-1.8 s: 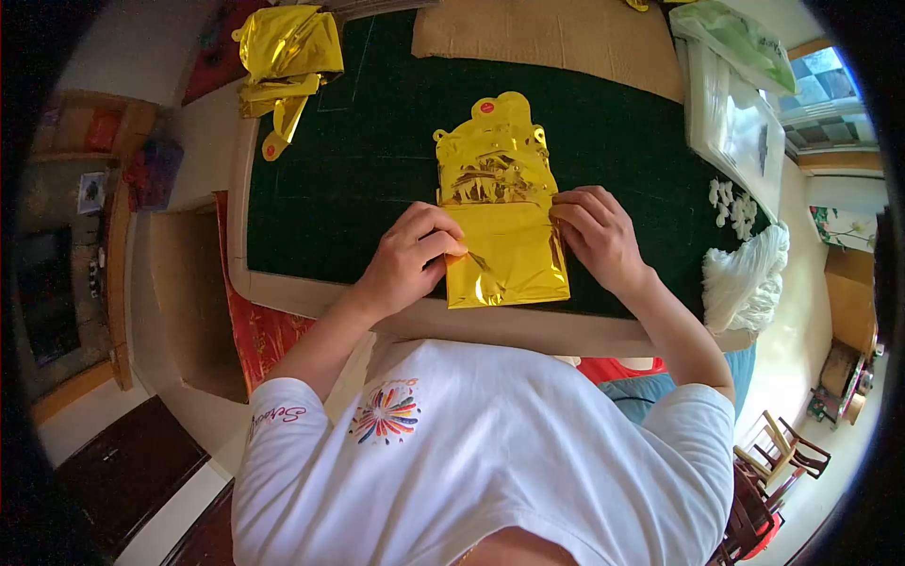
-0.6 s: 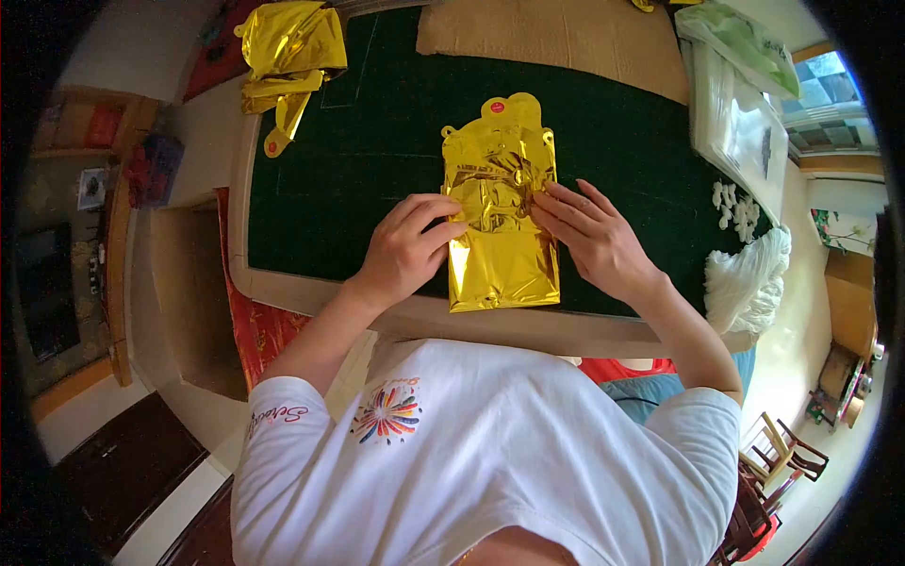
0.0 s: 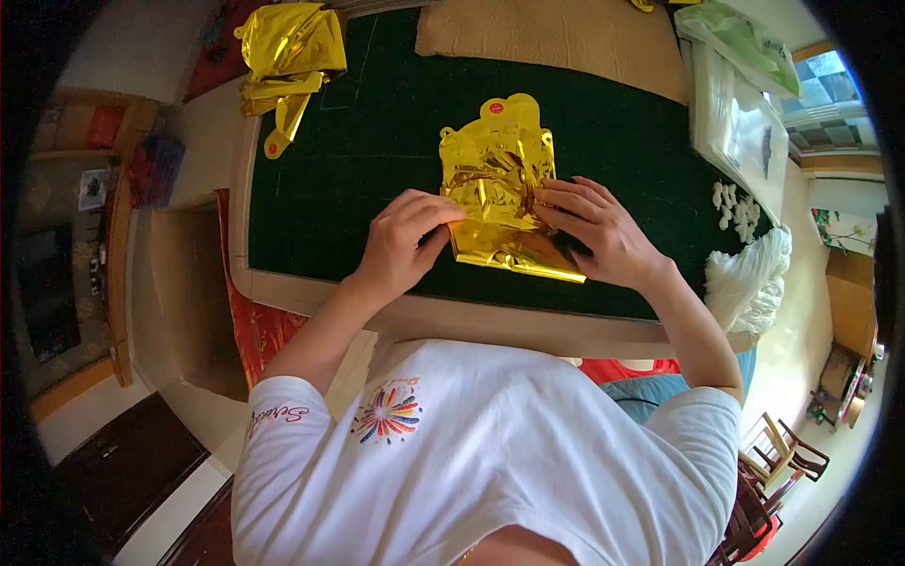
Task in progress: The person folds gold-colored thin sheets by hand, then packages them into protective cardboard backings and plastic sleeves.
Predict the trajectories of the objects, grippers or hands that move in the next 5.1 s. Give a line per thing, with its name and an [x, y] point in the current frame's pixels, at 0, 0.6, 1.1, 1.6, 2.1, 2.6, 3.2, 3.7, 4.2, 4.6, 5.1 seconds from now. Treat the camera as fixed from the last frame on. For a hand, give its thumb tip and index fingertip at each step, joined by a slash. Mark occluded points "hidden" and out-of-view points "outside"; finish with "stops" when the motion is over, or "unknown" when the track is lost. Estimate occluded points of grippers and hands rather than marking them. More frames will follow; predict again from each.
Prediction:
gold foil balloon sheet: [502, 195] [501, 163] [495, 154] [491, 153] [490, 150] [487, 149] [487, 147] [484, 152] stops
left hand: [442, 228]/[459, 214] [445, 216]/[452, 199] [446, 176]/[425, 135] [447, 172]/[432, 144] [417, 174]/[411, 154] [431, 182]/[430, 183] [444, 184]/[438, 190] [439, 199]/[431, 203] [446, 213]/[438, 203] [446, 210]/[436, 210] [443, 211]/[432, 201]
right hand: [568, 241]/[540, 207] [562, 207]/[556, 191] [550, 171]/[558, 133] [544, 161]/[546, 142] [542, 163]/[542, 151] [543, 162]/[540, 148] [546, 162]/[540, 144] [545, 163]/[541, 146] [547, 168]/[544, 150] stops

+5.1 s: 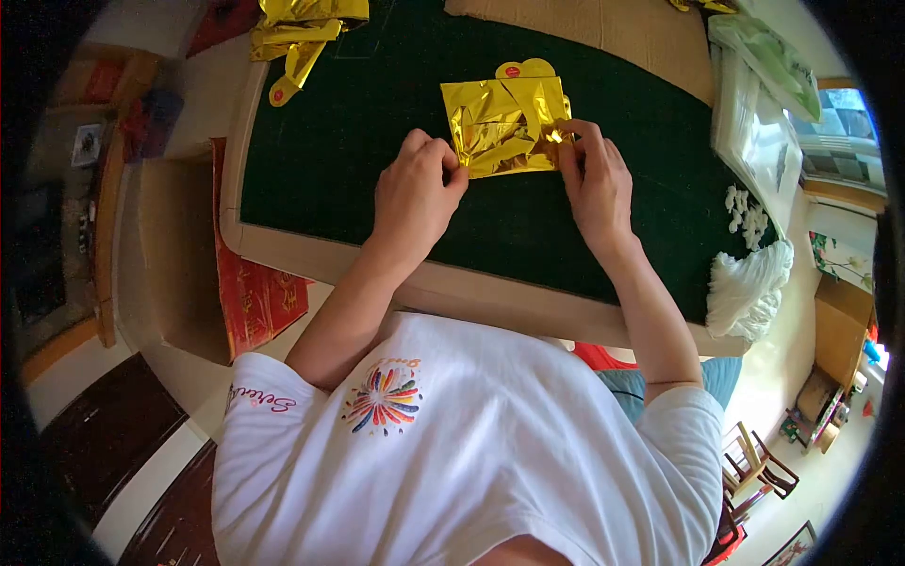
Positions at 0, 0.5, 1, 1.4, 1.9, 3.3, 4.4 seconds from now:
gold foil balloon sheet: [506, 123] [522, 118] [525, 121] [531, 113] [532, 113] [536, 114] [529, 112]
left hand: [457, 175]/[447, 163] [521, 156]/[534, 108] [528, 159]/[532, 114] [536, 155]/[546, 112] [552, 165]/[576, 124] [553, 167]/[578, 119] [553, 158]/[572, 116]
right hand: [566, 146]/[567, 126] [571, 144]/[571, 127] [581, 146]/[586, 128] [588, 161]/[593, 157] [583, 166]/[595, 166] [616, 177]/[585, 154] [586, 208]/[574, 165]

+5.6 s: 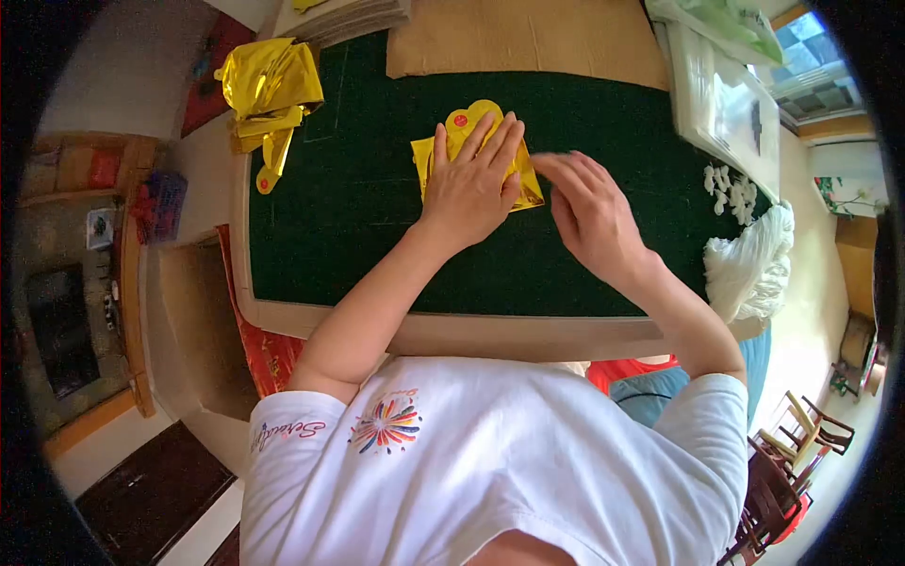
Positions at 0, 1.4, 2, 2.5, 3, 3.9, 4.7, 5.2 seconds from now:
gold foil balloon sheet: [477, 158] [455, 171] [445, 173] stops
left hand: [514, 174]/[519, 127] [422, 165]/[405, 123] [388, 195]/[390, 171] [411, 219]/[409, 198] [420, 213]/[427, 212] [407, 239]/[422, 218] [404, 241]/[422, 216] [408, 243]/[415, 216]
right hand: [560, 196]/[535, 160] [459, 162]/[453, 112] [446, 172]/[439, 119] [441, 176]/[437, 119] [442, 170]/[438, 116] [436, 180]/[435, 118] unknown

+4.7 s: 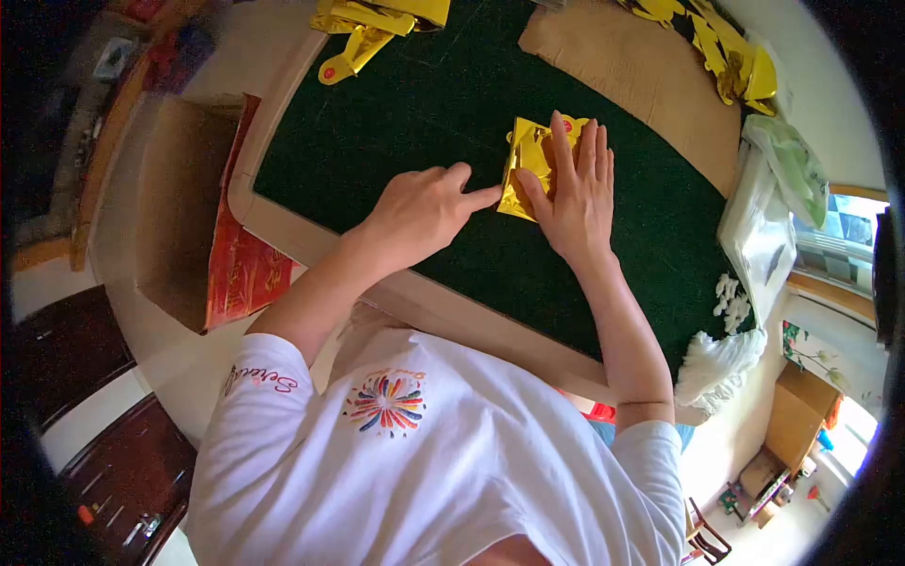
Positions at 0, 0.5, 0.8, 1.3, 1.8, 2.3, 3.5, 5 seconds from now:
left hand: [465, 208]/[494, 193] [470, 213]/[492, 190] [457, 218]/[482, 199] [473, 205]/[483, 190] [511, 197]/[506, 185] [486, 188]/[491, 169] [462, 210]/[489, 190] [460, 188]/[495, 186]

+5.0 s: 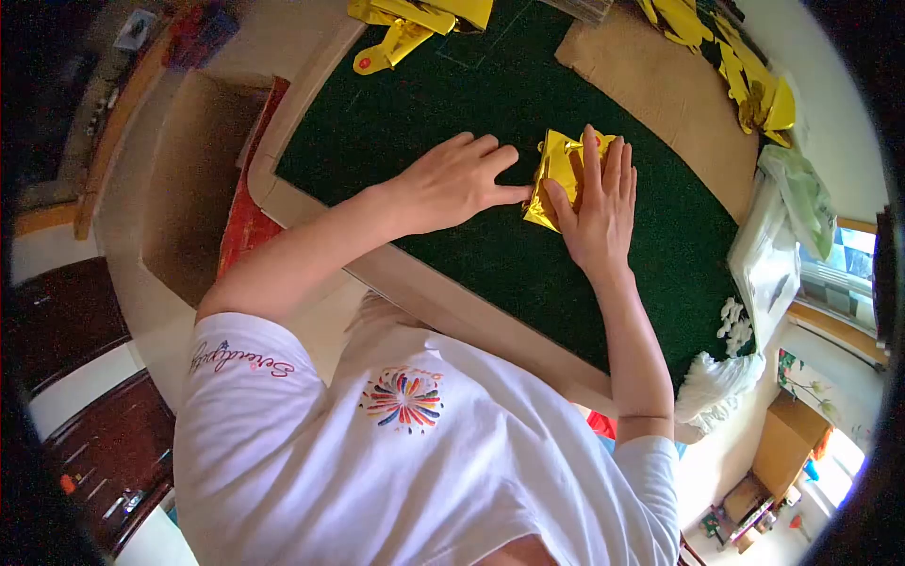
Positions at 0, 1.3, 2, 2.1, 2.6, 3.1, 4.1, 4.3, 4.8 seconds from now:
gold foil balloon sheet: [567, 177] [567, 180] [567, 178] [566, 177] [572, 179] [581, 179] [595, 178] stops
left hand: [492, 191]/[524, 192] [503, 252]/[528, 224] [529, 178]/[540, 147] [535, 170]/[546, 140] [550, 194]/[568, 160] [552, 227]/[576, 193] [572, 187]/[589, 156] outside outside

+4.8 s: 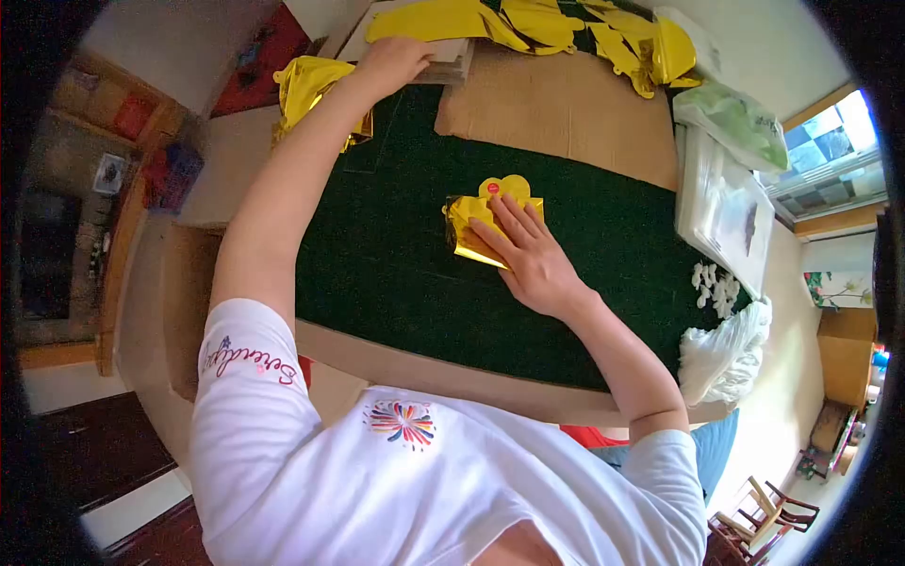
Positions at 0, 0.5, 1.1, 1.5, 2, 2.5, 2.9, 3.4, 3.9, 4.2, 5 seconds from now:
cardboard backing card: hidden hidden outside [371, 183] [370, 236] [364, 238] [352, 241] [386, 286] [386, 286] [386, 286] [416, 276]
small cardboard punch-out tab: hidden hidden hidden hidden hidden hidden hidden [356, 199] [370, 186] hidden hidden
left hand: [428, 65]/[428, 54] [417, 45]/[412, 39] outside [388, 227]/[391, 221] [347, 202]/[348, 170] [331, 201]/[329, 191] [318, 200]/[317, 191] [348, 219]/[346, 206] [312, 189]/[311, 177] [363, 190]/[362, 181] [427, 291]/[432, 242]

